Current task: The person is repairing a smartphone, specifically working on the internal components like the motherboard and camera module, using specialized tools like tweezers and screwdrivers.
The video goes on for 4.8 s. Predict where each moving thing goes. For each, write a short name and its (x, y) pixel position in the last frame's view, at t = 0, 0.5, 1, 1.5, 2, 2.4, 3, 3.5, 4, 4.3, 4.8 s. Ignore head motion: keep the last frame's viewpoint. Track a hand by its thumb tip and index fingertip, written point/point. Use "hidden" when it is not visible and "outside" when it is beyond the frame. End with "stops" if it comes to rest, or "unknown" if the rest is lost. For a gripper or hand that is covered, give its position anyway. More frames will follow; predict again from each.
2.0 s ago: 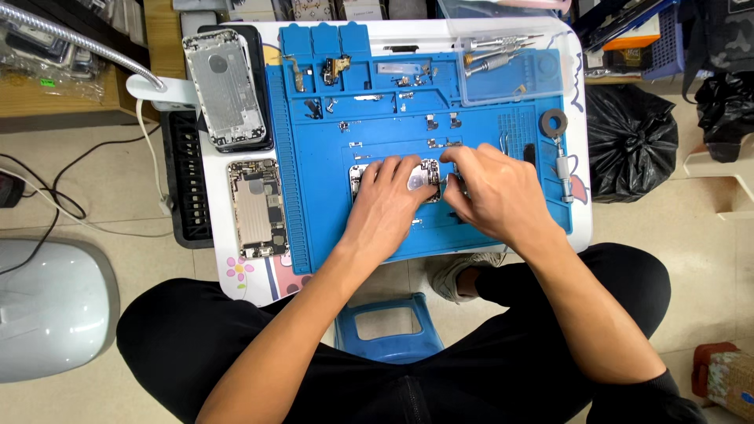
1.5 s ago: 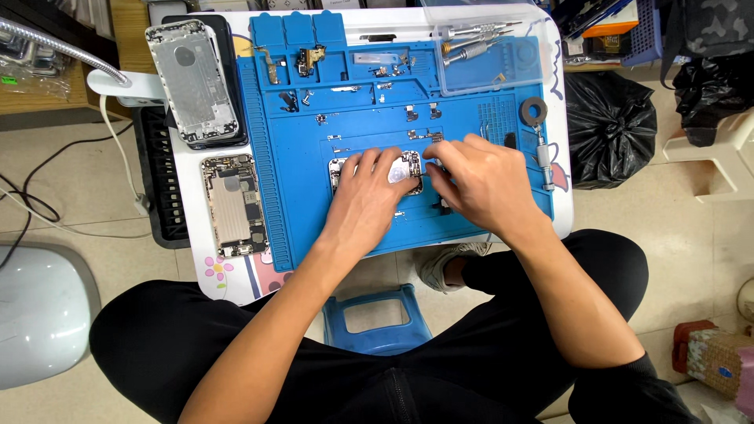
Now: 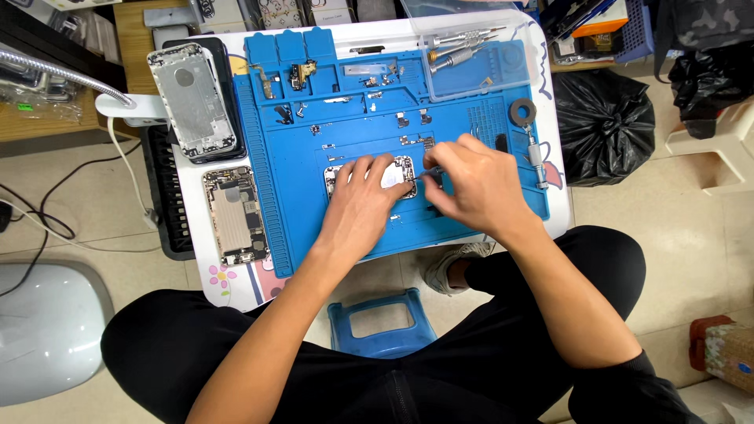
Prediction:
blue precision screwdriver: (434, 172) (436, 169) (448, 160) (493, 117) (483, 122) (417, 160) (405, 181) (408, 185) (413, 192) (416, 198) (424, 212)
curved metal tweezers: (475, 131) (475, 131) (475, 131) (475, 131) (475, 131) (475, 131) (475, 131) (468, 154) (493, 141) (484, 139) (437, 173)
left hand: (385, 200)/(403, 191) (390, 200)/(403, 191) (391, 200)/(403, 191) (391, 202)/(403, 189) (392, 205)/(401, 188) (403, 165)/(396, 135) (391, 162)/(386, 137) (392, 164)/(389, 140) (398, 167)/(396, 144) (403, 172)/(402, 150) (414, 182)/(416, 162)
right hand: (424, 174)/(430, 167) (433, 176)/(428, 164) (433, 164)/(433, 153) (481, 105)/(492, 109) (472, 110)/(473, 111) (429, 158)/(423, 152) (469, 136)/(473, 141) (485, 161)/(494, 170) (500, 143)/(502, 133) (483, 139)/(483, 133) (440, 165)/(439, 163)

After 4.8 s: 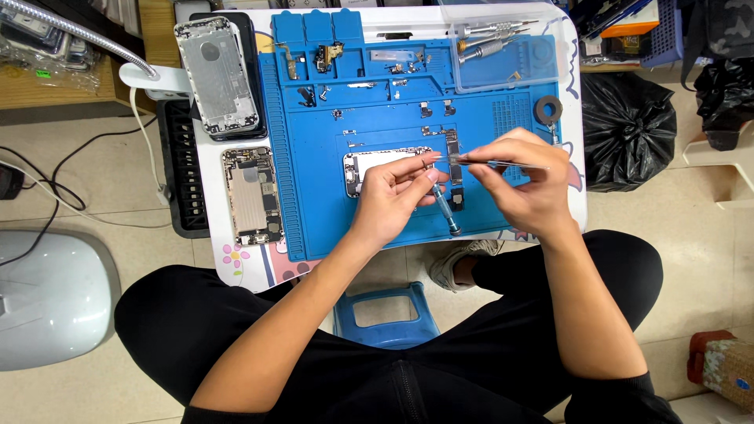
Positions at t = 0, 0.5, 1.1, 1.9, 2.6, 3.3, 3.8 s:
curved metal tweezers: (501, 163) (488, 169) (522, 114) (503, 113) (505, 113) (501, 114) (499, 113)
right hand: (466, 159)/(466, 158) (459, 162)/(457, 163) (505, 108)/(499, 104) (489, 107)/(485, 103) stops

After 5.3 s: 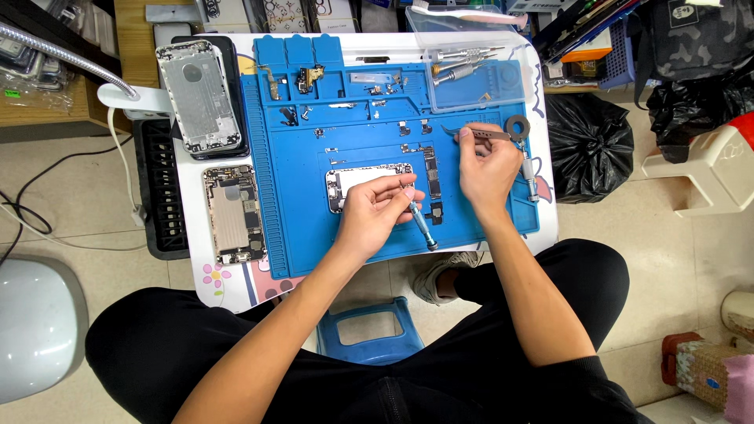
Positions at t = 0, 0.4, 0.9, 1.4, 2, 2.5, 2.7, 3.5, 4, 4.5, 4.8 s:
blue precision screwdriver: (421, 223) (420, 223) (417, 219) (390, 187) (418, 193) (456, 182) (483, 169) (436, 160) (431, 165) stops
curved metal tweezers: (481, 134) (480, 134) (510, 129) (493, 180) (472, 151) stops
left hand: (413, 193)/(415, 178) (415, 195)/(417, 179) (410, 190)/(412, 172) (368, 154)/(362, 143) (385, 158)/(388, 166) (412, 173)/(406, 191) (392, 163)/(387, 189) (389, 206)/(391, 185) (389, 207)/(396, 183) stops
right hand: (468, 129)/(462, 128) (466, 128)/(459, 128) (495, 125)/(493, 120) (489, 180)/(482, 158) (418, 215)/(423, 186) (473, 170)/(459, 176) (512, 152)/(487, 165) (428, 147)/(436, 155) (421, 156)/(429, 164) stops

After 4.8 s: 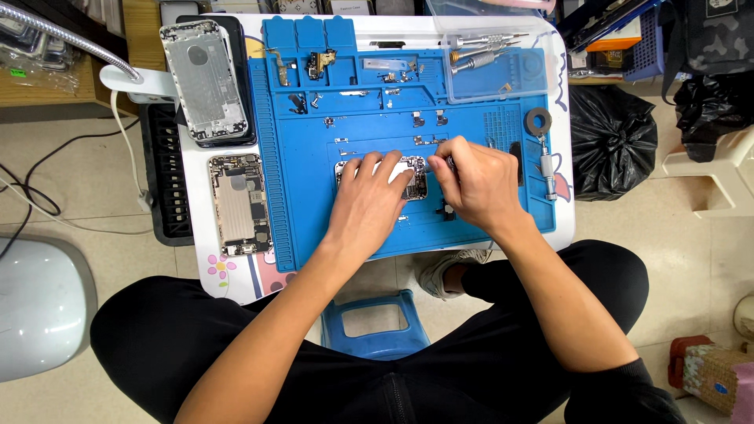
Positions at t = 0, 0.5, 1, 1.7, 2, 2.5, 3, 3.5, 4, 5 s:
blue precision screwdriver: (445, 163) (440, 167) (438, 167) (438, 164) (439, 164) (476, 155) (469, 157) (462, 162) (451, 167) (444, 164)
right hand: (434, 155)/(442, 161) (432, 159)/(427, 149) (425, 162)/(424, 153) (429, 158)/(428, 151) (432, 159)/(431, 150) (461, 142)/(465, 133) (472, 137)/(475, 132) (453, 146)/(456, 139) (439, 156)/(438, 149) (434, 158)/(435, 151)

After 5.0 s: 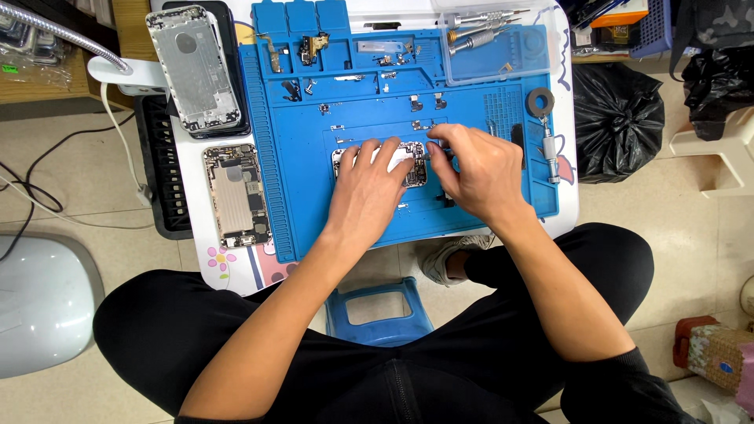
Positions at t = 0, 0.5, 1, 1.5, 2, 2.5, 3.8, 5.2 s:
blue precision screwdriver: (443, 147) (434, 145) (433, 146) (435, 151) (433, 154) (430, 156) (434, 155) (444, 151)
right hand: (433, 142)/(433, 135) (430, 140)/(426, 133) (429, 144)/(421, 135) (430, 147)/(421, 137) (429, 138)/(453, 145) (436, 153)/(430, 145) (426, 161)/(428, 146) (433, 158)/(433, 139)

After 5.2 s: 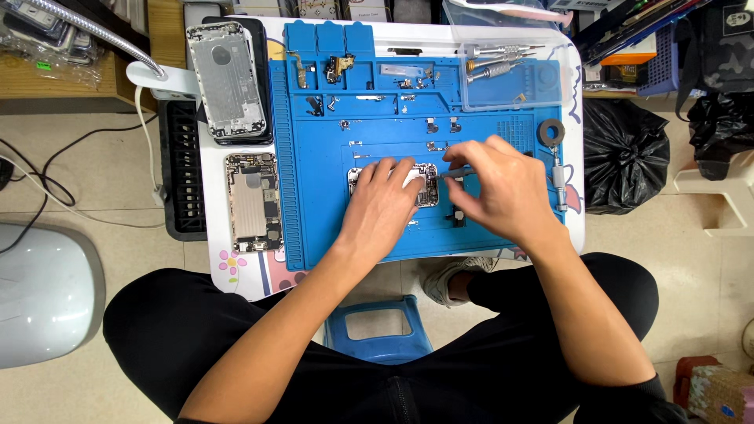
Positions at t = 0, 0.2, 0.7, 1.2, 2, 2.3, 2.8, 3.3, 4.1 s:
blue precision screwdriver: (459, 173) (469, 166) (461, 171) (461, 171) (461, 171) (457, 173) (453, 175) (456, 174) (438, 146)
left hand: (411, 208)/(417, 183) (410, 208)/(416, 183) (411, 207)/(417, 183) (411, 208)/(418, 183) (411, 209)/(419, 183) (411, 208)/(419, 181) (412, 209)/(420, 180) (411, 208)/(419, 182) (406, 205)/(397, 167)
right hand: (448, 179)/(450, 161) (456, 170)/(463, 153) (445, 175)/(450, 163) (447, 176)/(450, 163) (448, 175)/(453, 162) (442, 175)/(446, 160) (442, 178)/(442, 161) (446, 178)/(445, 165) (429, 147)/(433, 141)

